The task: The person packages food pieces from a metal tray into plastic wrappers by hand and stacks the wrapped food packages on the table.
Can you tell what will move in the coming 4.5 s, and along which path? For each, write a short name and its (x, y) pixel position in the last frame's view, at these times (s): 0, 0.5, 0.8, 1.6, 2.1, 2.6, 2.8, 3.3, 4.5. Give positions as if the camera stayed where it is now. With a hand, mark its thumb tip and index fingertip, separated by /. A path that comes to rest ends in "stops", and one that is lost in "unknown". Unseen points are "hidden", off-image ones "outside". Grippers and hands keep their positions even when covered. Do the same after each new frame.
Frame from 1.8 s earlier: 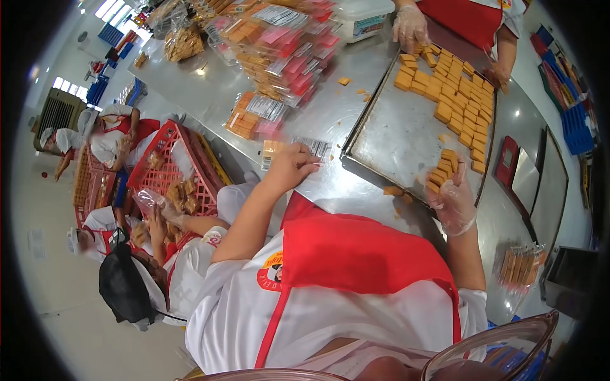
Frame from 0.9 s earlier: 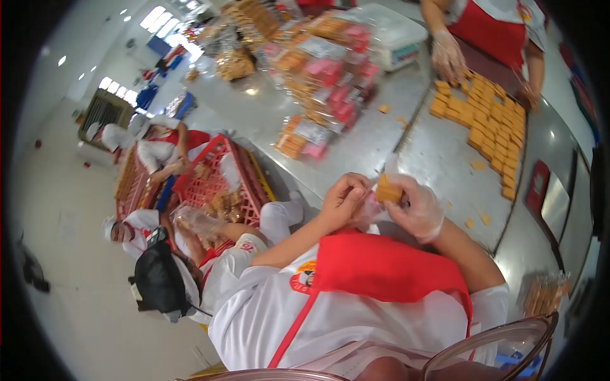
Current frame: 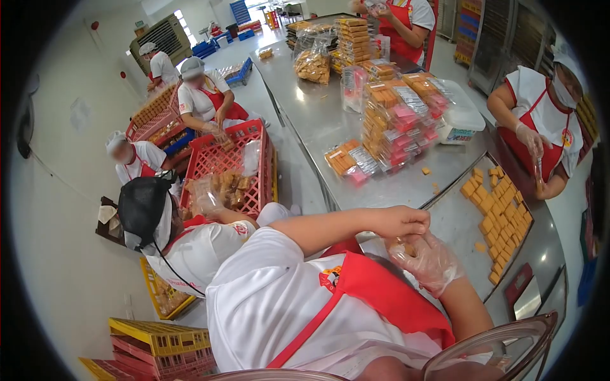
clear plastic wrapper with label: (412, 251) (466, 226) (449, 197) (440, 240) (431, 248) (408, 225) (389, 209) stops
stack of orange biscuits: (405, 251) (459, 207) (442, 174) (419, 232) (410, 234) (392, 220) (377, 219) stops
left hand: (425, 229)/(421, 231) (434, 188)/(437, 172) (436, 190)/(449, 185) (412, 231)/(425, 231) (419, 233)/(421, 232) (391, 213)/(398, 209) (373, 199)/(385, 201) (372, 193)/(382, 208) (374, 194)/(387, 202)
right hand: (413, 260)/(398, 247) (450, 215)/(448, 204) (426, 215)/(435, 194) (426, 241)/(428, 217) (419, 246)/(419, 234) (460, 266)/(461, 260) (495, 283)/(496, 279) (502, 267)/(502, 265) (499, 272)/(499, 274)

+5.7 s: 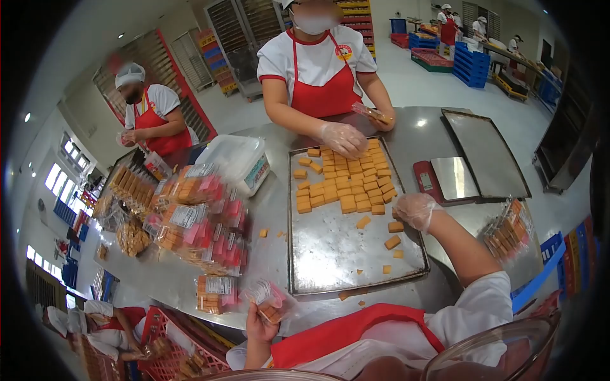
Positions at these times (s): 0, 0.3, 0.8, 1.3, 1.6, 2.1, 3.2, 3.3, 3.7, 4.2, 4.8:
clear plastic wrapper with label: (269, 301) (267, 302) (265, 302) (269, 300) (265, 301) (263, 300) (270, 297) (276, 292) (269, 263) (261, 291) (268, 290)
stack of orange biscuits: (268, 311) (268, 313) (267, 313) (270, 311) (269, 311) (267, 310) (271, 312) (273, 307) (258, 280) (265, 302) (271, 301)
stack of orange biscuits: hidden hidden hidden hidden hidden hidden (395, 243) (391, 228) (393, 234) (399, 210) (411, 202)
left hand: (249, 303)/(266, 297) (247, 306)/(265, 300) (247, 302)/(262, 296) (248, 304)/(263, 298) (248, 304)/(264, 295) (248, 303)/(261, 292) (253, 302)/(263, 306) (255, 297)/(264, 301) (253, 275)/(255, 268) (249, 293)/(257, 284) (252, 291)/(261, 282)
right hand: (403, 213)/(404, 213) (402, 210)/(405, 209) (405, 207)/(407, 206) (436, 239)/(431, 232) (431, 267)/(422, 260) (427, 269)/(419, 266) (399, 243)/(396, 240) (399, 231)/(397, 228) (395, 238)/(395, 229) (400, 215)/(400, 204) (408, 207)/(414, 191)

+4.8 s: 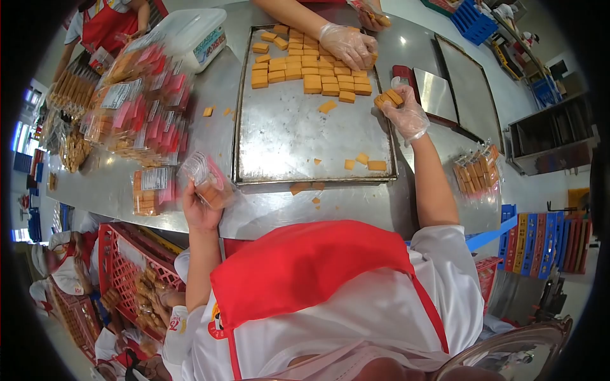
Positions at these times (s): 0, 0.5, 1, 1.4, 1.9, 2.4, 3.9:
clear plastic wrapper with label: (208, 180) (206, 183) (208, 179) (220, 170) (223, 155) (196, 184) (245, 171)
stack of orange biscuits: (211, 194) (211, 198) (212, 197) (215, 188) (209, 177) (199, 201) (222, 192)
stack of orange biscuits: (388, 99) (374, 109) (372, 106) (377, 95) (342, 120) (346, 132) (310, 147)
left hand: (189, 182)/(199, 170) (190, 186)/(200, 171) (188, 188)/(199, 174) (197, 180)/(209, 166) (194, 172)/(201, 156) (177, 193)/(184, 179) (200, 174)/(219, 162)
right hand: (384, 104)/(394, 89) (375, 113)/(377, 100) (373, 111)/(380, 99) (368, 103)/(376, 86) (345, 135)/(343, 105) (351, 138)/(350, 124) (313, 167)/(304, 130)

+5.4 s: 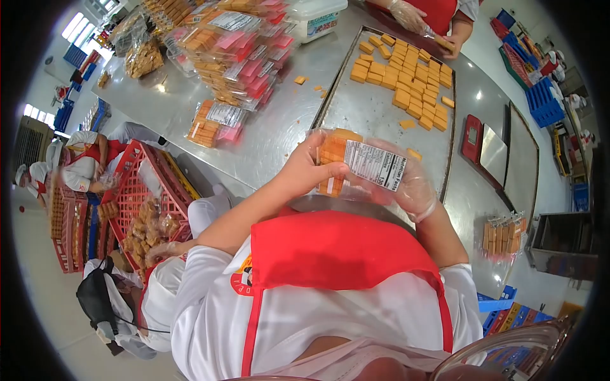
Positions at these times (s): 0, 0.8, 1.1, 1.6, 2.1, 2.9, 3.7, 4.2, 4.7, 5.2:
clear plastic wrapper with label: (360, 166) (333, 167) (257, 147) (251, 142) (253, 146) (265, 139) (272, 145) (335, 114) (344, 132) (358, 140)
stack of orange biscuits: (327, 167) (303, 157) hidden hidden hidden hidden hidden (305, 120) (308, 131) hidden
stack of orange biscuits: (340, 155) (309, 149) hidden hidden hidden hidden hidden (310, 107) (315, 118) hidden
stack of orange biscuits: hidden hidden hidden (427, 138) (446, 120) (456, 118) (445, 128) (401, 122) (382, 155) (361, 141)
left hand: (347, 169)/(340, 137) (316, 160)/(302, 118) (244, 144)/(265, 126) (240, 138)/(260, 123) (243, 139)/(260, 125) (244, 140)/(267, 127) (254, 155)/(267, 130) (327, 131)/(284, 78) (329, 146)/(291, 91) (297, 120)/(317, 110)
right hand: (368, 185)/(360, 153) (379, 181)/(359, 175) (441, 124)/(442, 128) (428, 143)/(430, 142) (445, 131)/(447, 128) (451, 125)/(458, 116) (444, 136)/(452, 121) (396, 139)/(409, 106) (389, 175)/(381, 139) (390, 172)/(384, 159)

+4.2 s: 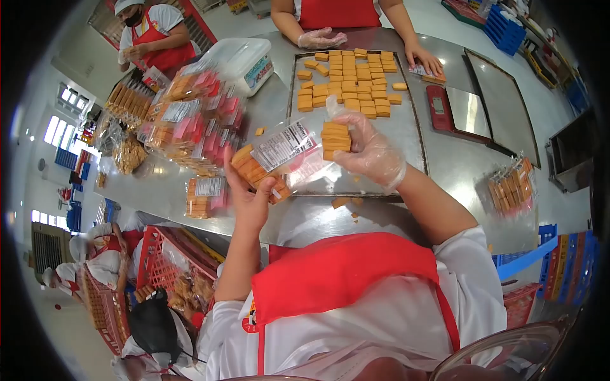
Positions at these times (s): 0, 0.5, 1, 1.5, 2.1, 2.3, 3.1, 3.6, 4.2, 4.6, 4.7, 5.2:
clear plastic wrapper with label: (278, 160) (287, 174) (305, 174) (301, 165) (286, 171) (281, 176) (239, 194) (240, 193) (241, 192) (242, 191) (243, 190) (249, 181)
stack of orange biscuits: (255, 176) (261, 184) hidden hidden (255, 165) (254, 168) hidden hidden hidden hidden hidden (229, 180)
stack of orange biscuits: (335, 140) (327, 179) (297, 178) (286, 170) (276, 188) (273, 190) (243, 209) (244, 208) (245, 206) (247, 207) (247, 206) (252, 198)
stack of orange biscuits: hidden hidden hidden hidden hidden hidden (382, 107) (363, 131) (357, 132) (389, 114) (389, 114) (380, 110)
left hand: (275, 178)/(227, 149) (278, 191)/(238, 155) (251, 178)/(270, 159) (263, 164)/(283, 149) (267, 179)/(273, 158) (261, 183)/(271, 166) (229, 206)/(232, 186) (230, 202)/(235, 187) (229, 202)/(234, 187) (231, 202)/(235, 186) (232, 201)/(236, 186) (235, 192)/(243, 176)
right hand: (337, 157)/(336, 121) (340, 193)/(320, 165) (337, 191)/(324, 184) (306, 199)/(291, 179) (289, 198)/(280, 161) (288, 197)/(288, 182) (385, 114)/(385, 111) (369, 131)/(371, 127) (362, 135)/(359, 127) (394, 118)/(391, 104) (392, 119)/(391, 104) (375, 124)/(382, 99)

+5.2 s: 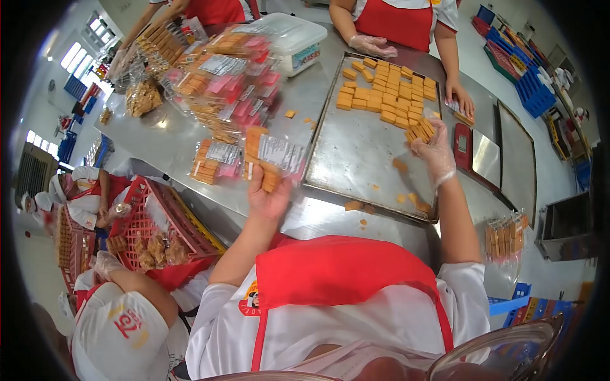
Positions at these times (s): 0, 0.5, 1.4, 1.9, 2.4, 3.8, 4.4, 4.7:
clear plastic wrapper with label: (273, 159) (306, 134) (277, 127) (291, 124) (300, 128) (303, 132) (305, 136) (319, 153)
stack of orange biscuits: (253, 152) (277, 126) hidden hidden (269, 122) (269, 127) (272, 134) (287, 158)
stack of orange biscuits: (271, 177) (300, 156) (274, 153) (285, 147) (295, 153) (298, 157) (294, 158) (307, 175)
stack of orange biscuits: (420, 132) (358, 151) (424, 141) (388, 136) (342, 146) (317, 144) (312, 156) (329, 168)
left hand: (255, 166)/(268, 153) (283, 142)/(291, 126) (255, 139)/(265, 120) (266, 132)/(281, 115) (281, 142)/(289, 123) (293, 150)/(294, 123) (303, 157)/(303, 130) (265, 169)/(307, 129)
right hand: (412, 144)/(424, 123) (356, 170)/(365, 131) (421, 149)/(427, 132) (384, 154)/(396, 120) (341, 166)/(347, 129) (340, 148)/(360, 107) (324, 152)/(309, 136) (348, 155)/(335, 136)

